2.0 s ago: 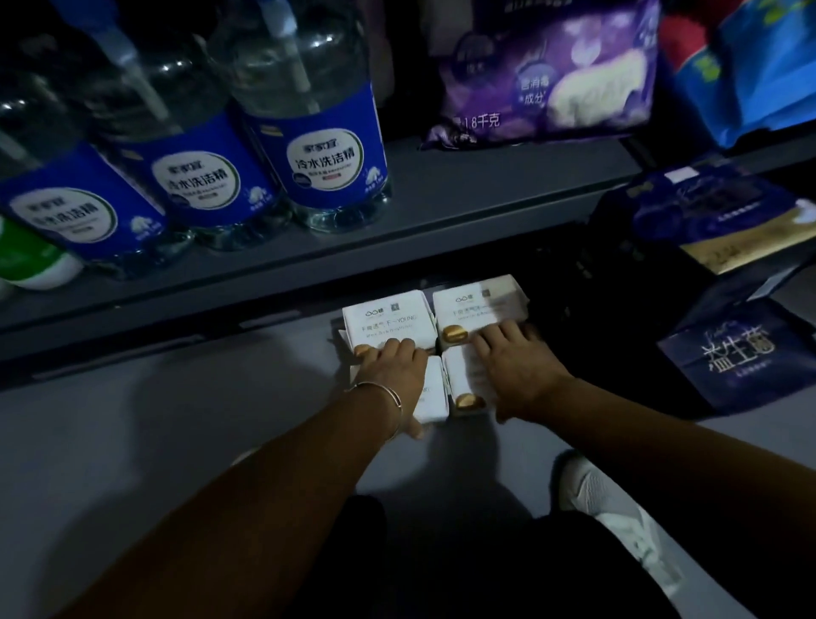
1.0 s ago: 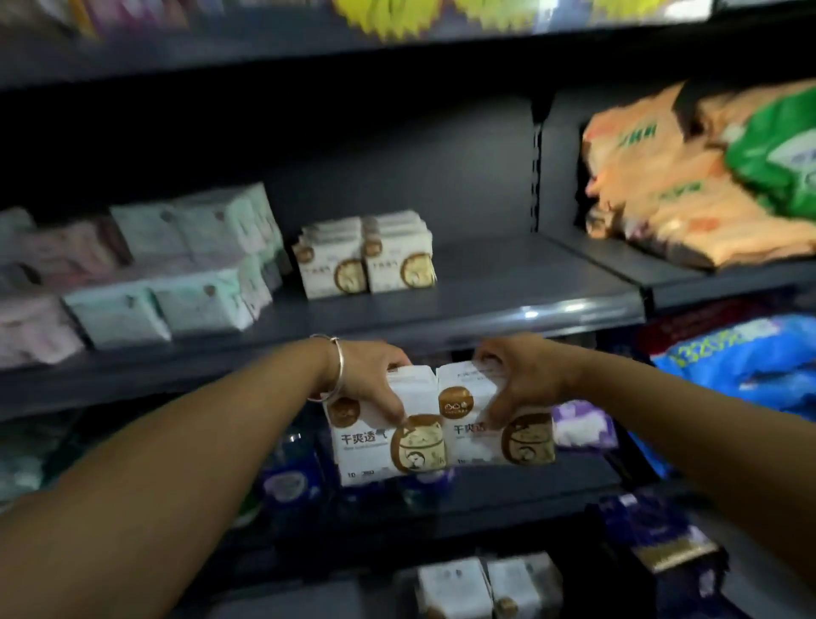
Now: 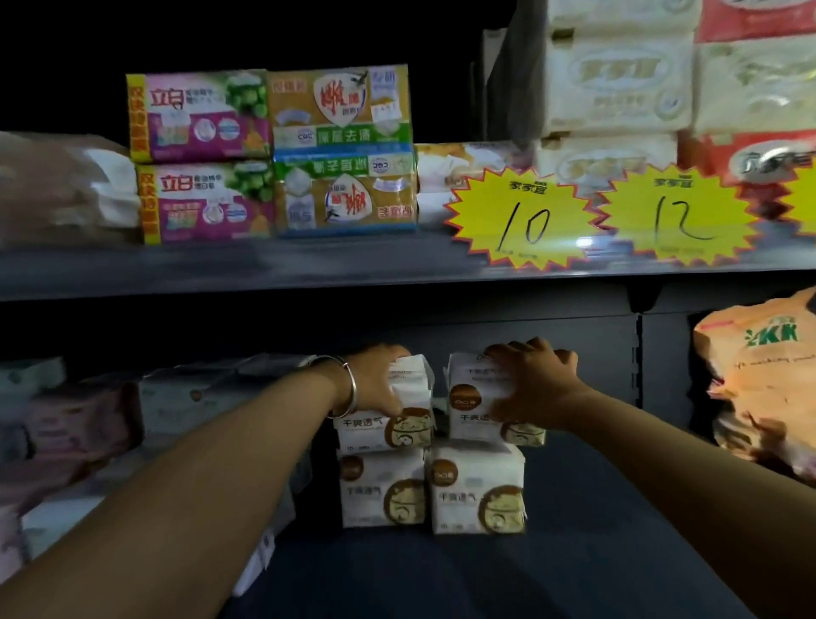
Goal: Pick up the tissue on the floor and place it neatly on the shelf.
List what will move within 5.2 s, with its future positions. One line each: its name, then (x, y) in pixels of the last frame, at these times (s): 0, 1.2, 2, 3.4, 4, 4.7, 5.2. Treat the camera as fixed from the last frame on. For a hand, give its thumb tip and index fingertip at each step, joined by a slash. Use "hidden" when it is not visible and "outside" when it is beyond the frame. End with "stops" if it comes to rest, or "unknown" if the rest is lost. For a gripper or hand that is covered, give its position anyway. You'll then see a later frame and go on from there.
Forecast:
white tissue pack with brown cartoon: (386, 406) (393, 382) (388, 381) hidden hidden (387, 383) (387, 383)
white tissue pack with brown cartoon: (495, 400) (469, 378) (456, 382) hidden hidden (458, 383) (458, 383)
left hand: (402, 410)/(414, 366) (391, 379)/(397, 350) (374, 395)/(387, 345) outside outside outside outside
right hand: (483, 402)/(478, 344) (464, 382)/(461, 331) (452, 380)/(435, 336) outside outside outside outside

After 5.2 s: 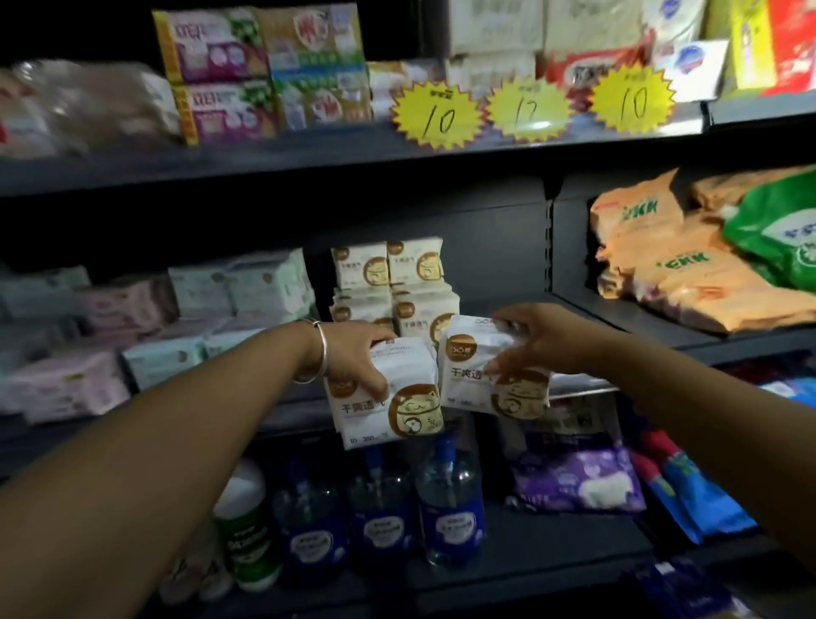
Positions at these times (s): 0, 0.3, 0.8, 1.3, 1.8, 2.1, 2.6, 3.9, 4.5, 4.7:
white tissue pack with brown cartoon: (386, 393) (361, 347) (367, 352) (358, 339) stops
white tissue pack with brown cartoon: (495, 368) (462, 334) (444, 340) (440, 333) stops
dark purple tissue pack: (682, 591) (682, 591) (682, 591) (682, 591) (682, 591) (682, 591) (688, 603) outside (786, 543) (779, 482)
dark purple tissue pack: hidden hidden hidden hidden hidden hidden outside outside outside (684, 582)
left hand: (386, 395)/(401, 356) (360, 341)/(372, 305) (364, 343)/(373, 300) (420, 348)/(425, 306) (603, 557)/(589, 489) outside/(631, 538) (685, 602)/(630, 537) outside outside/(686, 578) (689, 592)/(671, 518)
right hand: (483, 370)/(487, 340) (447, 328)/(452, 308) (431, 337)/(430, 299) (460, 345)/(457, 306) (650, 560)/(625, 498) outside/(692, 547) (692, 586)/(692, 564) outside outside/(804, 473) outside/(800, 413)

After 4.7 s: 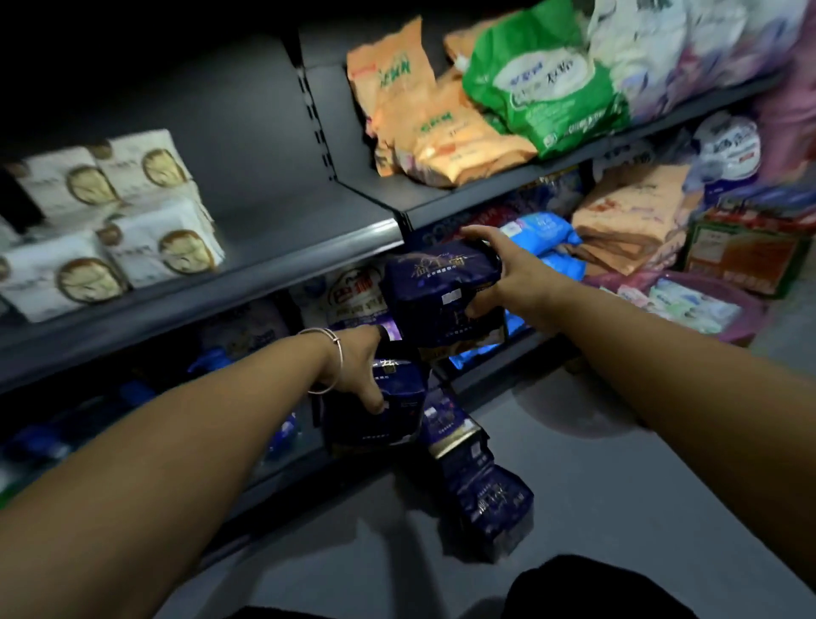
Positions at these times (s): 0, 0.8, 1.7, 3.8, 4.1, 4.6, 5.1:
dark purple tissue pack: (445, 300) (344, 142) (320, 158) (266, 179) (260, 179) (260, 173) (261, 172)
dark purple tissue pack: (374, 402) (265, 185) (258, 174) (245, 150) stops
left hand: (385, 409)/(385, 356) (274, 202)/(267, 153) (261, 190)/(271, 144) (249, 194)/(222, 175) (242, 184)/(220, 181) (248, 182)/(230, 175) (261, 188)/(250, 155)
right hand: (472, 318)/(458, 238) (357, 172)/(376, 102) (336, 174)/(335, 128) (295, 182)/(278, 153) (290, 177)/(271, 154) (294, 173)/(273, 147) (289, 170)/(274, 144)

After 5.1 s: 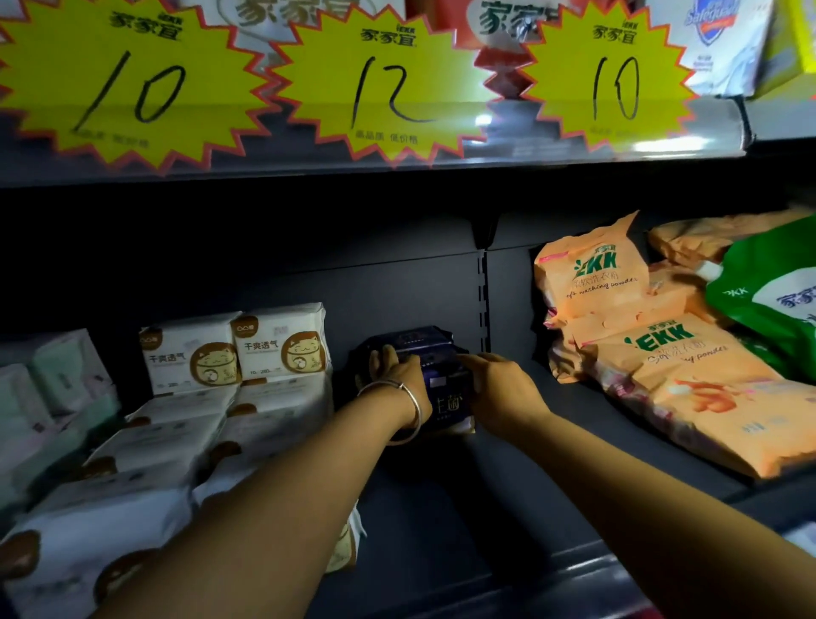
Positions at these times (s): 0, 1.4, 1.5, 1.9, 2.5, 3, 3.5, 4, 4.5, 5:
dark purple tissue pack: (433, 393) hidden hidden hidden hidden hidden hidden (421, 364) stops
dark purple tissue pack: hidden outside outside outside outside outside outside outside (488, 411) (458, 432)
dark purple tissue pack: hidden outside outside outside outside outside outside outside outside (646, 440)
left hand: (423, 409)/(414, 353) outside outside outside outside outside outside outside (552, 435)/(504, 365) (480, 450)/(454, 363)
right hand: (468, 389)/(450, 347) outside outside outside outside outside outside outside (776, 528)/(779, 478) (618, 408)/(638, 380)

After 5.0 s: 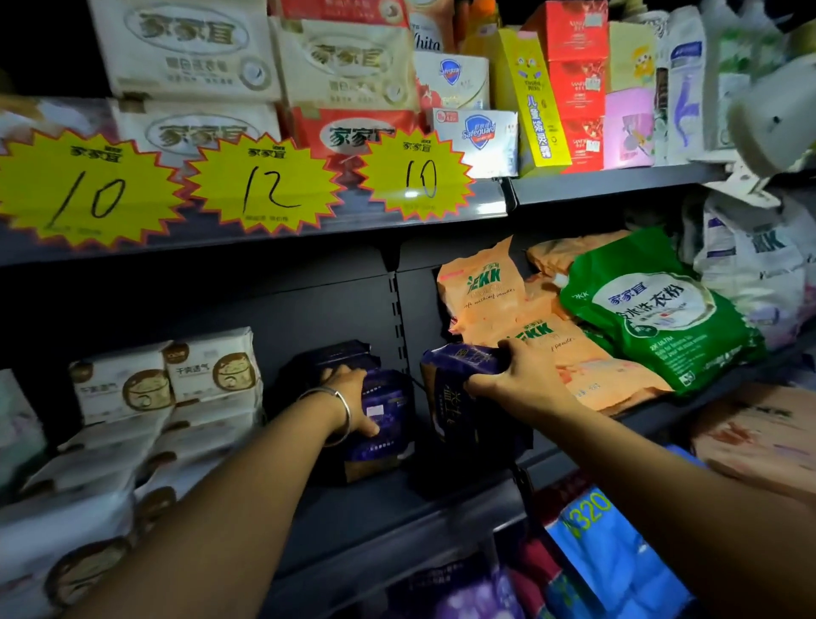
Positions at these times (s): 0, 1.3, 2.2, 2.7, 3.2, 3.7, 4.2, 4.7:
dark purple tissue pack: (474, 402) (395, 372) (362, 317) (352, 314) (336, 313) (326, 329) (328, 326) (332, 332)
left hand: (381, 431)/(362, 367) (346, 293)/(386, 342) (337, 329)/(308, 308) (322, 325)/(293, 305) (338, 333)/(316, 316) (328, 342)/(282, 329) (346, 347)/(291, 342) (398, 441)/(378, 417)
right hand: (462, 384)/(480, 363) (404, 372)/(420, 303) (358, 310)/(379, 312) (368, 313)/(384, 297) (369, 298)/(397, 273) (412, 363)/(399, 356) (407, 386)/(401, 384) (497, 496)/(470, 459)

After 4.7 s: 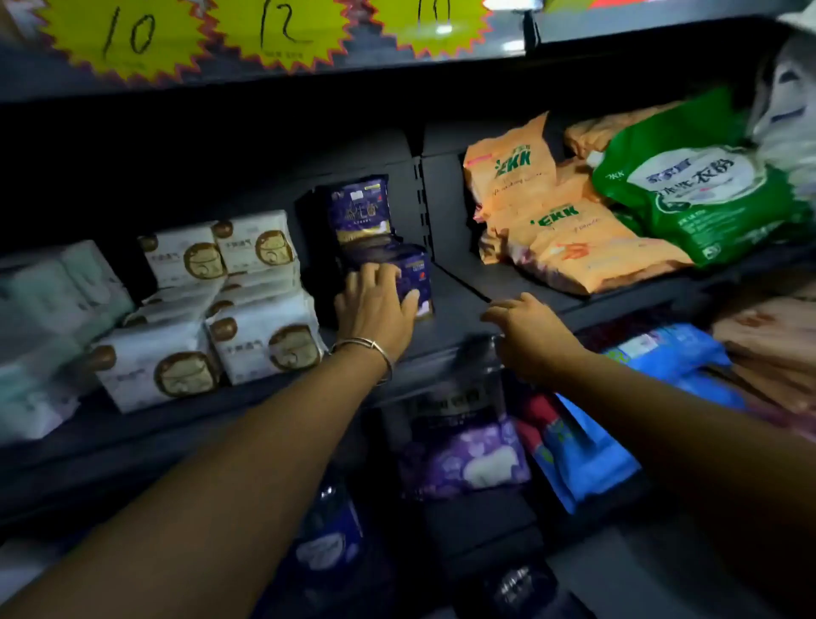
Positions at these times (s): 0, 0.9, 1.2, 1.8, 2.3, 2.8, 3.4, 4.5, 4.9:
dark purple tissue pack: hidden (532, 590) (532, 592) (528, 598) (533, 609) (461, 459) (397, 304) (403, 304) (397, 313)
dark purple tissue pack: (525, 592) outside outside outside outside (623, 532) (544, 334) (498, 251) (471, 228)
left hand: (413, 288)/(396, 271) (526, 608)/(531, 571) (530, 608)/(524, 566) outside/(504, 569) outside/(516, 572) (464, 459)/(445, 386) (401, 292)/(387, 222) (398, 307)/(401, 254) (388, 307)/(392, 258)
right hand: (501, 339)/(480, 313) outside/(549, 591) outside/(562, 595) outside/(601, 611) outside/(620, 578) (638, 539)/(598, 426) (543, 354)/(548, 245) (509, 273)/(520, 206) (486, 251)/(497, 182)

